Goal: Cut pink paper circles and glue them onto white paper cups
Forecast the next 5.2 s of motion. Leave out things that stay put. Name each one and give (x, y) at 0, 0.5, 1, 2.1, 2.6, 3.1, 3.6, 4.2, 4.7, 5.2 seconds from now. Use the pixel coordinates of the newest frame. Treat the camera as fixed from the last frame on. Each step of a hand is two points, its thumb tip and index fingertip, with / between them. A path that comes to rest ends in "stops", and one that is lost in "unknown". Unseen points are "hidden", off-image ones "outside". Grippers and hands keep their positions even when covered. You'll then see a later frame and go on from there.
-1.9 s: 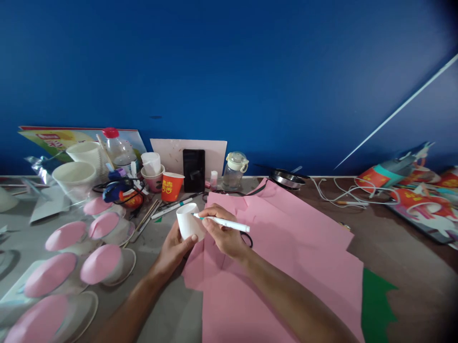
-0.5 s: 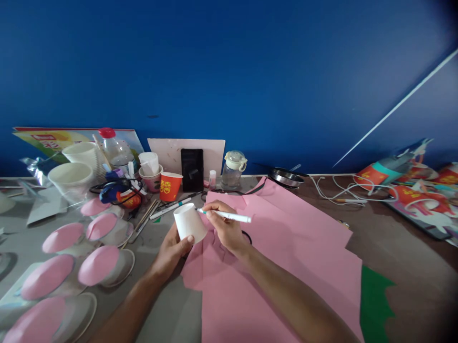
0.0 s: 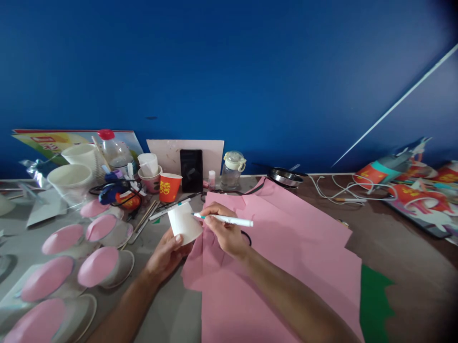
white paper cup: (185, 224) (186, 226) (187, 225) (187, 226) (184, 223) (189, 217) (184, 222) (186, 224) (196, 219) (198, 215)
white marker with teal band: (223, 219) (220, 224) (224, 219) (230, 208) (215, 219) (211, 226) (213, 233) (211, 225) (219, 213) (221, 210)
left hand: (183, 234)/(193, 220) (187, 236)/(194, 224) (188, 237)/(194, 226) (186, 238)/(194, 225) (181, 235)/(189, 216) (187, 227)/(192, 220) (191, 238)/(195, 219) (192, 236)/(195, 220) (196, 241)/(197, 216) (190, 234)/(196, 218)
right hand: (207, 215)/(201, 218) (201, 222)/(194, 222) (205, 216)/(199, 217) (219, 200)/(211, 192) (196, 223)/(197, 201) (195, 226)/(198, 201) (198, 229)/(195, 208) (193, 227)/(200, 200) (204, 211)/(207, 198) (209, 205)/(206, 198)

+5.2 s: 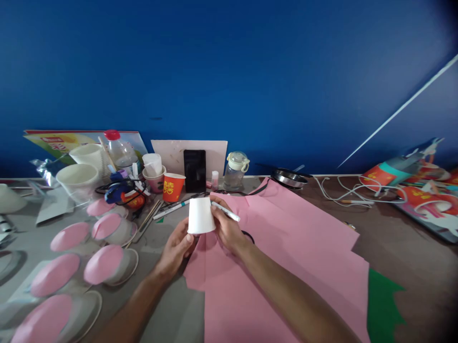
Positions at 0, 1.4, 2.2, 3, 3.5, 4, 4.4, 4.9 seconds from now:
white paper cup: (201, 215) (200, 220) (202, 227) (204, 230) (204, 235) stops
left hand: (194, 234)/(200, 218) (201, 235)/(199, 215) (209, 242)/(198, 217) (209, 244)/(205, 224) (208, 244)/(208, 230) (211, 246)/(207, 229) (210, 242)/(209, 230) (193, 231)/(204, 232)
right hand: (212, 205)/(210, 198) (210, 210)/(213, 198) (201, 217)/(207, 200) (199, 224)/(203, 208) (207, 225)/(202, 210) (206, 211)/(204, 212) (202, 220)/(203, 214) (216, 204)/(207, 208)

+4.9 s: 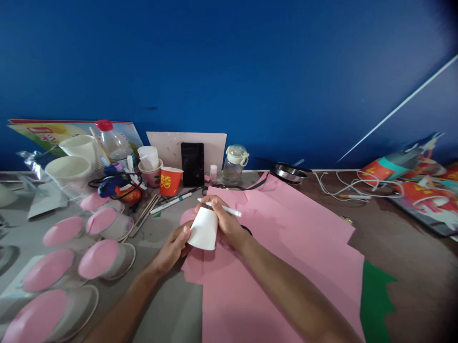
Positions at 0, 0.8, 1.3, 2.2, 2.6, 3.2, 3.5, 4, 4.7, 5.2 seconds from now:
white paper cup: (203, 229) (194, 222) (196, 222) (199, 225) (199, 226) (191, 218) stops
white marker with teal band: (222, 208) (218, 209) (219, 213) (222, 215) (223, 215) (229, 216) (224, 224) (222, 225) (223, 226) (222, 229)
left hand: (190, 226)/(202, 227) (199, 229)/(194, 213) (200, 227)/(199, 216) (197, 227)/(201, 218) (199, 229)/(202, 220) (191, 222)/(195, 218) (192, 222)/(196, 219) (193, 225)/(195, 217) (193, 224)/(194, 215) unknown
right hand: (214, 198)/(205, 202) (207, 207)/(204, 197) (205, 205)/(203, 203) unknown

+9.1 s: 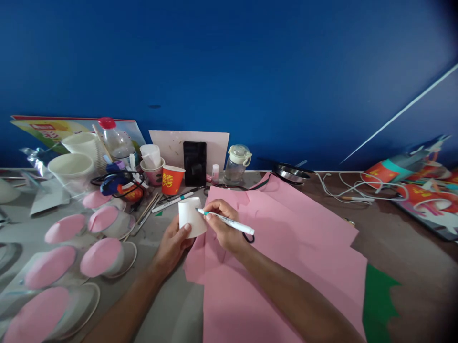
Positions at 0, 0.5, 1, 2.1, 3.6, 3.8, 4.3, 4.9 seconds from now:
white paper cup: (191, 217) (191, 216) (190, 217) (191, 216) (181, 213) stops
white marker with teal band: (226, 221) (228, 220) (224, 225) (229, 216) (207, 242) (207, 241) (208, 242) (211, 234)
left hand: (192, 223)/(196, 219) (191, 222)/(194, 218) (191, 222)/(195, 219) (191, 221)/(195, 217) (176, 214)/(179, 229) (176, 214)/(179, 229) (177, 215)/(180, 231) (179, 217)/(181, 228)
right hand: (207, 214)/(204, 212) (209, 212)/(206, 208) (206, 218)/(201, 215) (210, 211)/(207, 207) (201, 229)/(190, 221) (200, 228)/(190, 221) (200, 229)/(190, 222) (202, 224)/(196, 214)

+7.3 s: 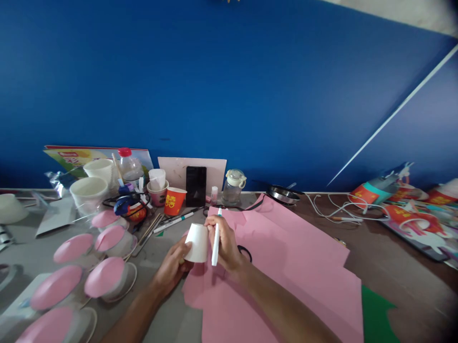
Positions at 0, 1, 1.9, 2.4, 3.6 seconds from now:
white paper cup: (197, 243) (195, 243) (196, 243) (196, 239) (207, 223)
white marker with teal band: (216, 240) (215, 241) (215, 241) (221, 235) (223, 232)
left hand: (194, 241)/(199, 240) (193, 241)/(197, 243) (195, 241)/(199, 242) (194, 240)/(198, 233) (176, 239)/(175, 229)
right hand: (210, 228)/(205, 222) (208, 230)/(204, 221) (208, 231)/(203, 222) (213, 223)/(210, 216) (210, 227)/(218, 210)

